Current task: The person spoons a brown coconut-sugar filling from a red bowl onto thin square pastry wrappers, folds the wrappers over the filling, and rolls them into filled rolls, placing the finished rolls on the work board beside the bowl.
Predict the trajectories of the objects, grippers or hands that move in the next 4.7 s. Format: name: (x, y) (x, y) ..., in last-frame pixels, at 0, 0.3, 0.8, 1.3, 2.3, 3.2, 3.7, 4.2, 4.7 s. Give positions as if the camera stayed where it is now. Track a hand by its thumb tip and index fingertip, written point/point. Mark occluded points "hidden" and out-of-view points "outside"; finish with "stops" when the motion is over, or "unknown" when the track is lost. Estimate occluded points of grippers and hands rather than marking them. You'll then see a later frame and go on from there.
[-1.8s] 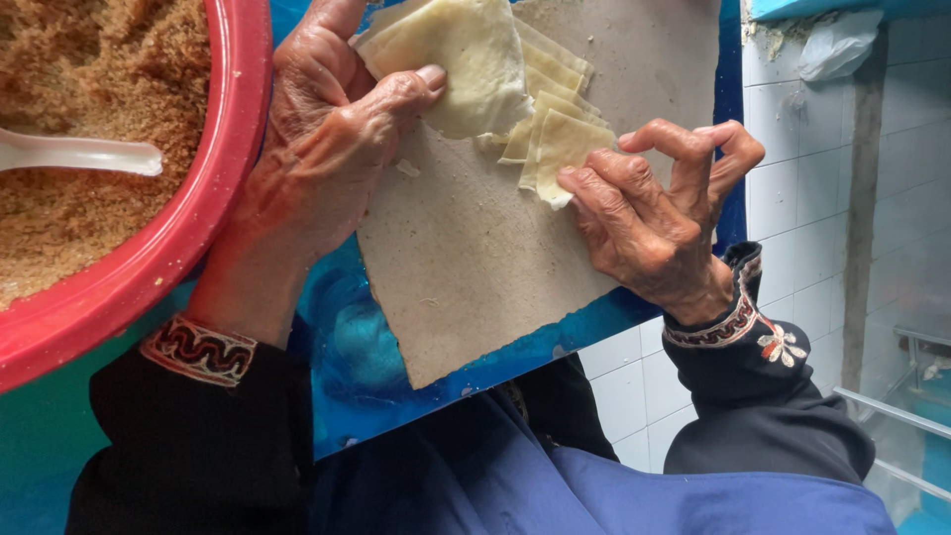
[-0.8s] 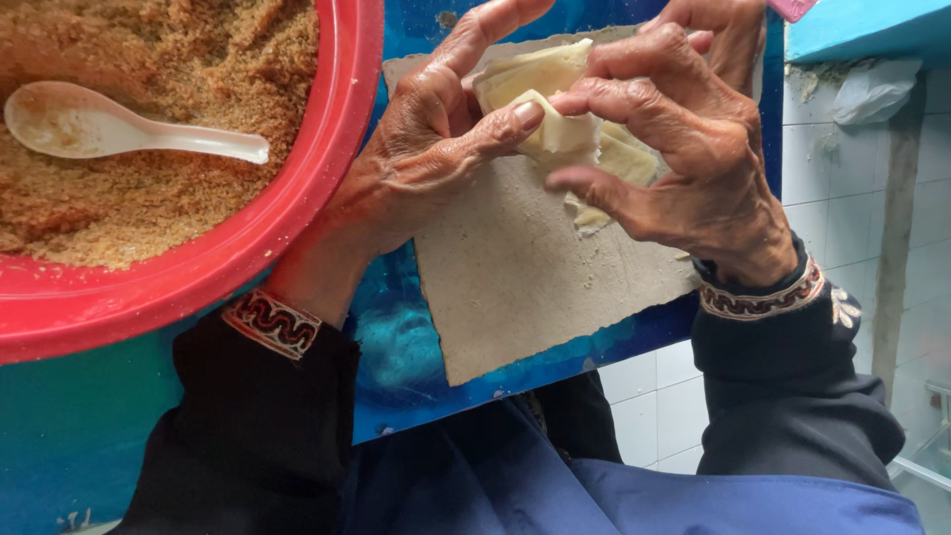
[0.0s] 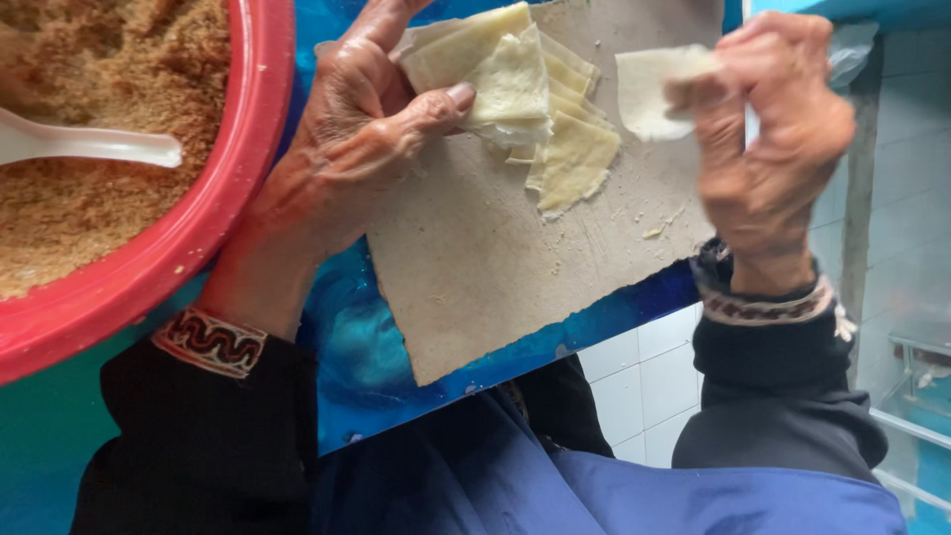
stack of thin pastry wrappers: (486, 74) (479, 74) (481, 72) (489, 89) (491, 93) (502, 98) stops
thin pale pastry wrapper: (660, 92) (589, 162) (579, 183) (570, 192) stops
thin pale pastry wrapper: hidden hidden hidden hidden (539, 110) (643, 158) (596, 226) (601, 218) (603, 213)
left hand: (477, 91)/outside (469, 97)/outside (471, 125)/outside (484, 154)/outside (490, 120)/outside (480, 118)/outside (474, 116)/(503, 46) (479, 120)/(505, 42) (484, 157)/outside
right hand: (691, 85)/(682, 95) (591, 191)/(590, 174) (551, 239)/(584, 183) (535, 154)/(535, 84) (553, 126)/(576, 98) (679, 177)/(702, 128) (617, 211)/(627, 190) (617, 197)/(635, 168) (515, 162)/(538, 119)

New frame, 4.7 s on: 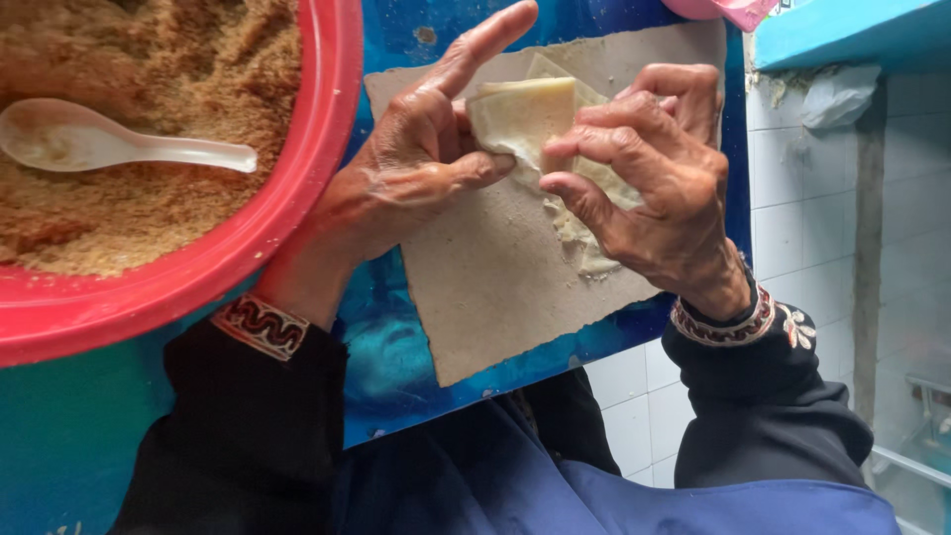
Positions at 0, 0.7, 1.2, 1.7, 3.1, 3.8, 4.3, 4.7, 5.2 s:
stack of thin pastry wrappers: (523, 119) (510, 119) (524, 130) (526, 137) (516, 136) (513, 136) (514, 136) (513, 135) (520, 139)
thin pale pastry wrapper: hidden hidden (567, 96) (602, 94) (717, 241) (673, 262) (685, 205) (619, 244) (627, 244)
left hand: (507, 177)/(518, 14) (507, 170)/(531, 15) (534, 156)/(533, 24) (522, 146)/(538, 41) (501, 142)/(523, 51) (496, 139)/(518, 51) (501, 139)/(521, 50) (501, 140)/(522, 58) (510, 192)/(528, 41)
right hand: (534, 183)/(557, 143) (535, 168)/(551, 138) (609, 107)/(597, 104) (629, 91)/(621, 80) (702, 258)/(713, 232) (708, 243)/(674, 249) (691, 230)/(695, 211) (638, 246)/(624, 245) (634, 258)/(643, 230)

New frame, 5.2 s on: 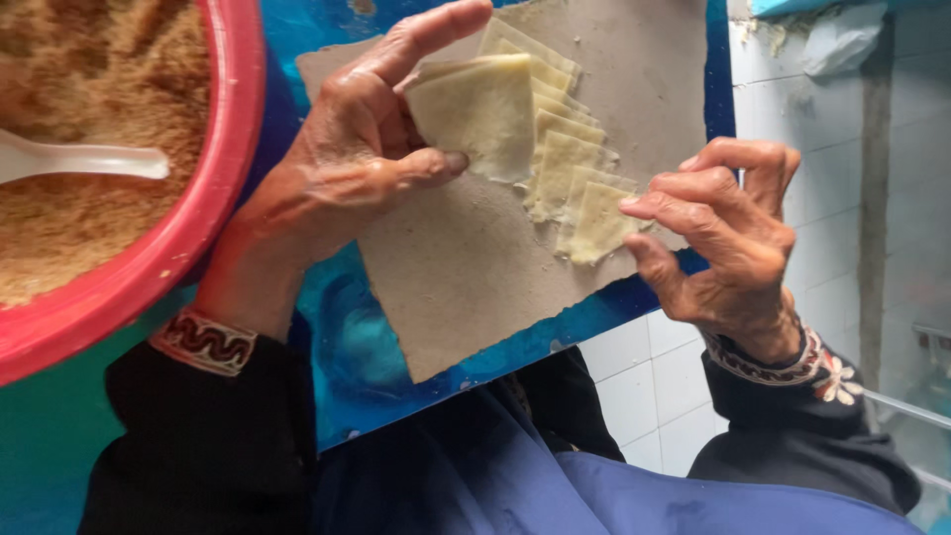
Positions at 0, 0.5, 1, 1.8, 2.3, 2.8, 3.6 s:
stack of thin pastry wrappers: (478, 116) (469, 89) (459, 82) (476, 117) (472, 117) (478, 116) (486, 110)
thin pale pastry wrapper: hidden hidden (486, 111) (665, 131) (711, 167) (646, 223) (525, 280)
left hand: (471, 174)/(479, 4) (490, 144)/outside (489, 122)/(492, 7) (463, 111)/(483, 14) (460, 112)/(480, 29) (462, 114)/(482, 30) (474, 104)/(492, 51)
right hand: (616, 233)/(622, 204) (503, 155)/(510, 123) (479, 148)/(508, 93) (700, 128)/(705, 70) (711, 197)/(727, 169) (711, 230)/(673, 225) (604, 262)/(578, 256)

